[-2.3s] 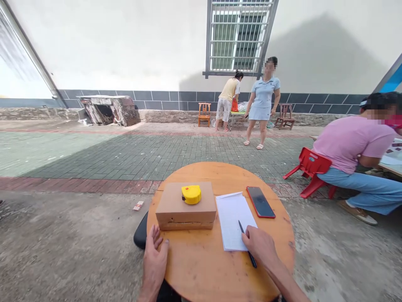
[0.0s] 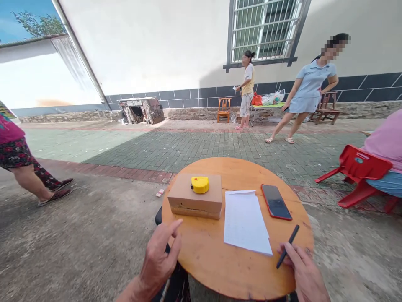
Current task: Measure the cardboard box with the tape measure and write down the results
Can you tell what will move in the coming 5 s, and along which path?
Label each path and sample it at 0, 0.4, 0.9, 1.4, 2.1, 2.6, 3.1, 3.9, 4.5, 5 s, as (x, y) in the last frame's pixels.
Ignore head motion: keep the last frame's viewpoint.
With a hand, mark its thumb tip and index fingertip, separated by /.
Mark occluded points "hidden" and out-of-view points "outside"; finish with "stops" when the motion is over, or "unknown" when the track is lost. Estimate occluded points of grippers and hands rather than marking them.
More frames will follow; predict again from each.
black pen: (288, 247) (291, 238) (273, 234) (277, 246) (274, 248) stops
left hand: (175, 238)/(182, 225) (227, 271)/(237, 267) (247, 262)/(256, 257) (247, 264)/(255, 255) (249, 262)/(255, 251) (249, 261)/(255, 252) (248, 263)/(255, 252) (250, 260)/(255, 251) stops
right hand: (281, 241)/(278, 241) (276, 230)/(276, 232) (260, 228)/(258, 231) (258, 237)/(256, 239) (256, 240)/(254, 245) stops

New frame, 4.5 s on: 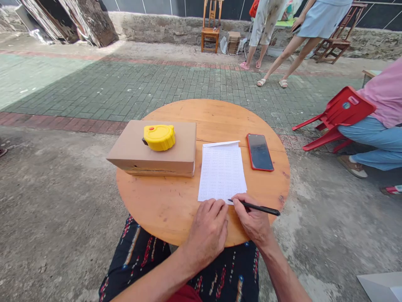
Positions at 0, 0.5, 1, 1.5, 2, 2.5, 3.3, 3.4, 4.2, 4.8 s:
black pen: (255, 206) (255, 207) (256, 207) (261, 208) (259, 205) (256, 206) (255, 205) (257, 206) (260, 205) (282, 116)
right hand: (235, 199)/(232, 203) (235, 199)/(232, 204) (236, 200)/(232, 204) (239, 199)/(235, 203) (239, 198)/(235, 202) (237, 199)/(233, 203) (237, 199)/(233, 204) (238, 200)/(234, 204) (242, 195)/(239, 192) (264, 112)/(256, 109)

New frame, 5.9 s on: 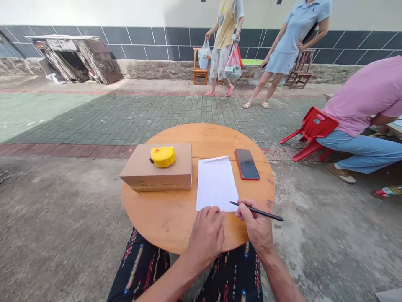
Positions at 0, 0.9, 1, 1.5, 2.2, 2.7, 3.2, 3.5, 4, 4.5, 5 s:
black pen: (257, 211) (251, 208) (252, 208) (249, 206) (248, 209) stops
right hand: (241, 203)/(238, 203) (235, 202)/(234, 204) (235, 201)/(234, 204) (233, 201)/(232, 204) (233, 204)/(231, 208) stops

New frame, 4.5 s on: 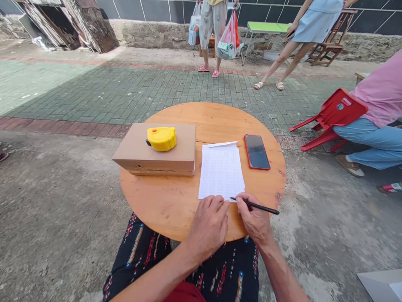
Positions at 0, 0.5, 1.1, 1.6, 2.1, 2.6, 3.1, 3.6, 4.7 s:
black pen: (255, 205) (255, 206) (254, 206) (258, 206) (255, 205) (255, 206) (268, 207) (268, 204) (255, 202)
left hand: (225, 215)/(232, 205) (226, 214)/(233, 205) (226, 215)/(233, 205) (225, 215)/(232, 206) (226, 215)/(233, 205) (225, 215)/(233, 205) (225, 215)/(232, 205) (224, 216)/(231, 214) (204, 218)/(206, 204)
right hand: (239, 198)/(236, 203) (239, 199)/(236, 203) (238, 198)/(235, 203) (241, 198)/(239, 200) (239, 198)/(236, 202) (239, 199)/(236, 203) (249, 196)/(247, 197) (257, 193)/(255, 185) (250, 192)/(247, 180)

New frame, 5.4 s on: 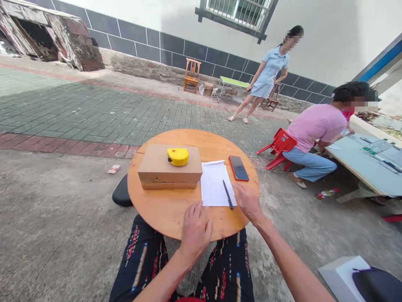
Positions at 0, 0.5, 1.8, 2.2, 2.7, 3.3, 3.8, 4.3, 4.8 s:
yellow tape measure: (178, 157) (178, 157) (178, 157) (178, 157) (200, 171) (222, 171) (229, 195) (222, 195) (208, 240)
brown cardboard box: (170, 168) (170, 168) (170, 168) (170, 168) (170, 168) (172, 168) (173, 188) (171, 188) (169, 191)
left hand: (208, 220)/(210, 207) (202, 218)/(209, 214) (205, 219)/(210, 217) (204, 220)/(210, 218) (205, 221)/(209, 220) (150, 184)/(139, 170) (140, 205)/(133, 190) (138, 209)/(128, 198) (190, 242)/(188, 240)
right hand: (240, 193)/(232, 186) (184, 251)/(177, 239) (201, 244)/(195, 239) (177, 169)/(184, 149) (205, 161)/(192, 162) (229, 165)/(222, 161) (239, 187)/(227, 180) (231, 192)/(223, 181) (207, 260)/(198, 229)

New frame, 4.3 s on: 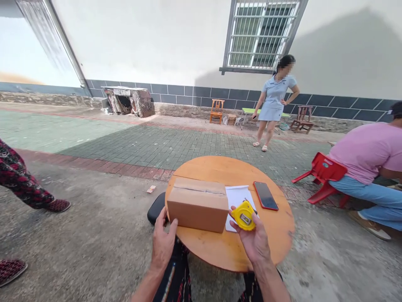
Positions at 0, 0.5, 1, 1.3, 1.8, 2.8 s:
yellow tape measure: (244, 216) (231, 257) (240, 259) (255, 244) (231, 192) (238, 189)
left hand: (174, 220)/(166, 209) (214, 250)/(212, 252) (196, 249)/(190, 255) (174, 223)/(170, 230) (167, 185)/(164, 190) (175, 184)/(169, 188)
right hand: (252, 213)/(244, 203) (230, 275)/(221, 243) (238, 271)/(227, 243) (249, 250)/(243, 229) (230, 196)/(225, 190) (237, 195)/(240, 194)

